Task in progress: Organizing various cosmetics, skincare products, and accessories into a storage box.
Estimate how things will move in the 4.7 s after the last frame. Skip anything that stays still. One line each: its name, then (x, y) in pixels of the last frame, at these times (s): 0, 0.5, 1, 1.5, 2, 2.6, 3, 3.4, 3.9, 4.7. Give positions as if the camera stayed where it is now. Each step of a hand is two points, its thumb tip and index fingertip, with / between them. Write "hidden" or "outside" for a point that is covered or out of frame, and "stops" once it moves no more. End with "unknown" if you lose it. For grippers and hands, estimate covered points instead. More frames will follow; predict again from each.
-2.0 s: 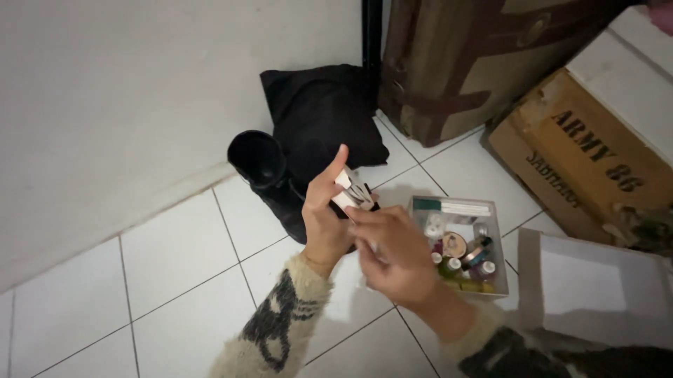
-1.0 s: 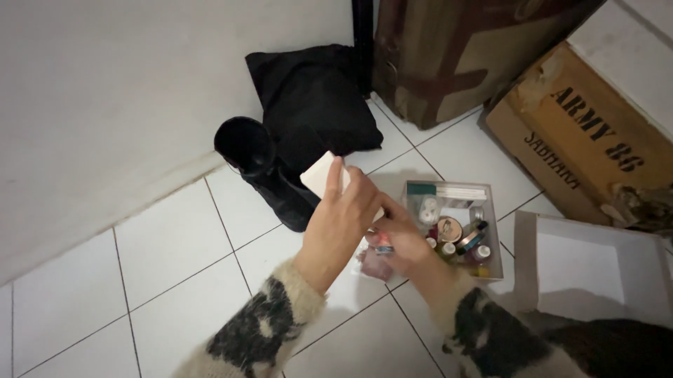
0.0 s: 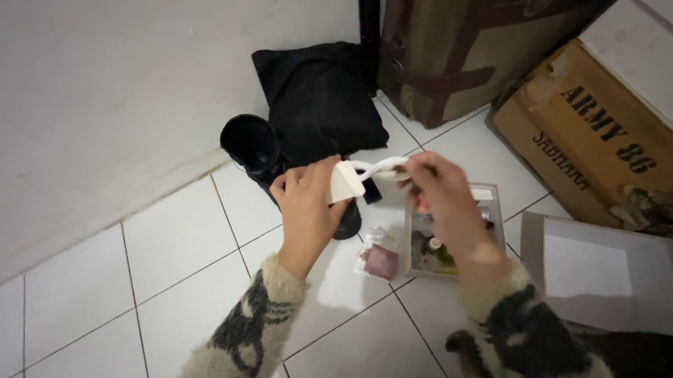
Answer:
small white cardboard box: (339, 182) (330, 187) (336, 189) (330, 188) (335, 190) (355, 197) (351, 190) (362, 198) stops
coiled white cable: (383, 168) (388, 169) (391, 162) (382, 194) (373, 197) (361, 197) hidden hidden hidden hidden
pink nail polish bottle with black cap: (421, 195) (440, 203) (442, 205) (438, 208) (420, 216) (404, 203) (406, 207) hidden hidden hidden
left hand: (349, 200)/(337, 158) (343, 204)/(320, 151) (354, 204)/(324, 168) (346, 187)/(327, 186) (340, 196)/(340, 184) (376, 213)/(348, 166) (377, 214)/(343, 174) (373, 221)/(343, 179) (331, 194)/(342, 181) (329, 192)/(333, 159)
right hand: (404, 169)/(397, 177) (431, 158)/(423, 167) (436, 160)/(432, 168) (420, 182)/(421, 189) (390, 204)/(400, 200) (373, 198)/(387, 193) (380, 205)/(374, 182) (366, 227)/(367, 179) (372, 235)/(368, 181) (373, 228)/(370, 184)

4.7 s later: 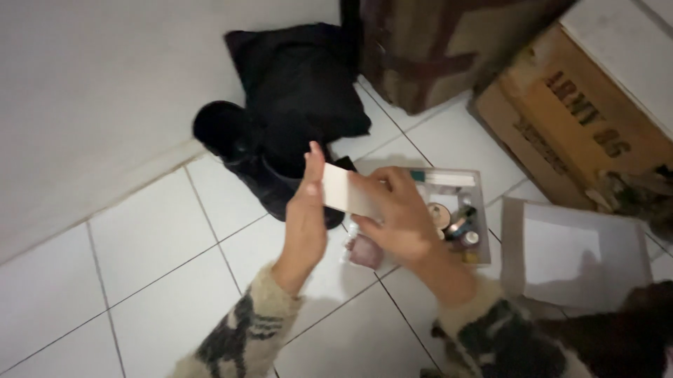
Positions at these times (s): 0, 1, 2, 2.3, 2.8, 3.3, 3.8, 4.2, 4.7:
small white cardboard box: (349, 192) (409, 190) (458, 183) (455, 199) (448, 201) (451, 196) (448, 202) (448, 199) (455, 199)
clear plastic bag with white item: hidden hidden (425, 201) (428, 208) (429, 212) hidden hidden hidden (413, 194)
left hand: (311, 185)/(315, 149) (405, 204)/(397, 171) (417, 226)/(420, 175) (428, 225)/(431, 178) (426, 222)/(432, 192) (425, 222)/(428, 191) (425, 221)/(428, 190) (421, 217)/(427, 191) (419, 207)/(400, 167)
right hand: (358, 221)/(354, 175) (461, 173)/(455, 180) (469, 189)/(471, 177) (471, 198)/(464, 187) (456, 210)/(461, 197) (456, 200)/(459, 189) (465, 200)/(464, 191) (463, 201)/(463, 191) (430, 203)/(429, 201)

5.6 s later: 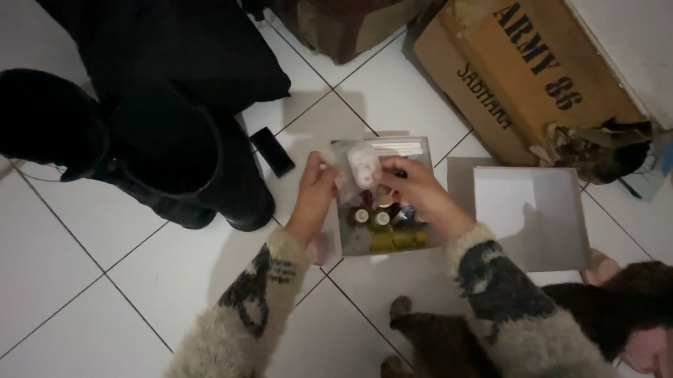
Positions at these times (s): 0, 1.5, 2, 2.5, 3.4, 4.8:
pink nail polish bottle with black cap: (397, 187) (329, 182) (331, 181) (318, 177) (301, 179) (299, 178)
clear plastic bag with white item: (356, 170) (340, 205) (339, 205) (331, 203) (317, 207) (315, 207)
left hand: (337, 169)/(332, 167) (343, 191)/(335, 186) (344, 188)/(338, 185) (328, 188)/(321, 181) (316, 185)/(317, 181) (312, 185)/(317, 182)
right hand: (376, 175)/(374, 172) (392, 188)/(389, 178) (383, 201)/(379, 178) (395, 193)/(395, 185) (365, 218)/(360, 212) (360, 184)/(347, 150)

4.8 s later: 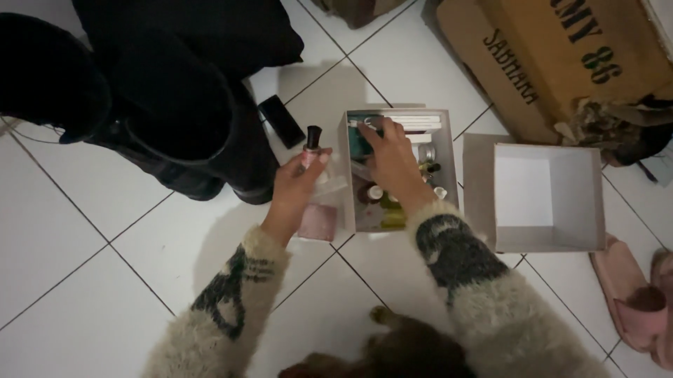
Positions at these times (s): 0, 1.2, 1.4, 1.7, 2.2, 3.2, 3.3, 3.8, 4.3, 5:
pink nail polish bottle with black cap: (310, 150) (310, 150) (311, 151) (311, 151) (308, 153) (306, 148) (304, 148) (305, 145) (295, 146) (295, 148)
rose-gold rimmed rounded square case: hidden hidden hidden hidden hidden (412, 190) (413, 187) (370, 127) (369, 121) (369, 121)
slim dark cosmetic stick: (367, 123) (373, 118) (372, 120) (370, 123) (363, 140) hidden hidden hidden (366, 146) (366, 146)
left hand: (324, 159)/(329, 155) (322, 160)/(328, 154) (323, 160)/(328, 155) (324, 161)/(328, 156) (322, 162)/(326, 159) (320, 156)/(326, 152) (319, 156)/(325, 152) (321, 153)/(328, 150) (309, 154)/(317, 149) (309, 154)/(318, 151)
right hand: (374, 158)/(361, 121) (370, 154)/(360, 111) (369, 159)/(359, 114) (362, 161)/(363, 113) (369, 145)/(368, 136) (424, 188)/(404, 178) (425, 188)/(407, 172) (375, 154)/(375, 146) (424, 124)/(424, 123) (403, 176)/(395, 150)

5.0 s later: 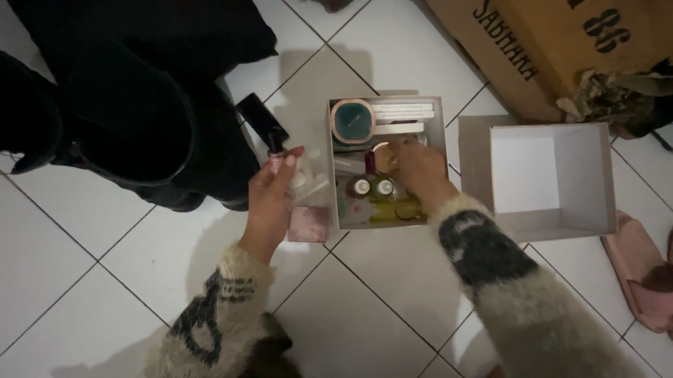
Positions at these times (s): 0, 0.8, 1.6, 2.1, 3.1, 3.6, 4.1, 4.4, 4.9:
small brown bottle with white cap: (360, 188) (360, 188) (360, 188) (360, 188) (371, 187) (375, 188) stops
small green bottle with white cap: (383, 188) (383, 188) (383, 188) (383, 187) hidden hidden (403, 190) stops
right hand: (400, 172)/(390, 144) (385, 161)/(399, 140) (392, 159)/(391, 152) (392, 199)/(372, 179) (381, 198)/(371, 187) (369, 192)/(358, 183) (357, 198)/(359, 197) (355, 191)/(354, 191) (348, 188)/(348, 190)

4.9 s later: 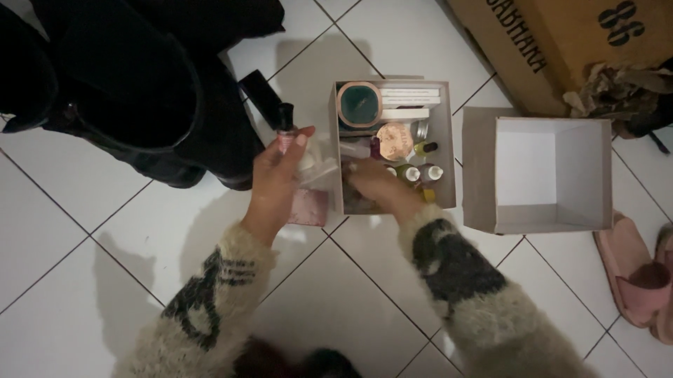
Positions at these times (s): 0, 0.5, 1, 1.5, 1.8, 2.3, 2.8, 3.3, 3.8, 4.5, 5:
pink nail polish bottle with black cap: (286, 128) (288, 128) (291, 124) (285, 127) (289, 127) (283, 126) (280, 133) (275, 134) stops
mint green keychain: hidden hidden hidden (419, 121) (433, 126) (410, 156) stops
left hand: (303, 140)/(313, 135) (303, 140)/(314, 136) (307, 136)/(315, 132) (301, 139)/(311, 133) (305, 138)/(316, 133) (300, 138)/(309, 132) (297, 141)/(306, 137) (290, 141)/(302, 135) (289, 142)/(300, 135) stops
right hand: (347, 174)/(347, 177) (352, 181)/(348, 183) (352, 180)/(349, 173) (426, 125)/(425, 115) (458, 128)/(442, 98) (454, 110)/(432, 120) (362, 168)/(360, 153) (360, 192)/(356, 186) (363, 194)/(358, 176) (362, 208)/(352, 202) (373, 202)/(356, 195)

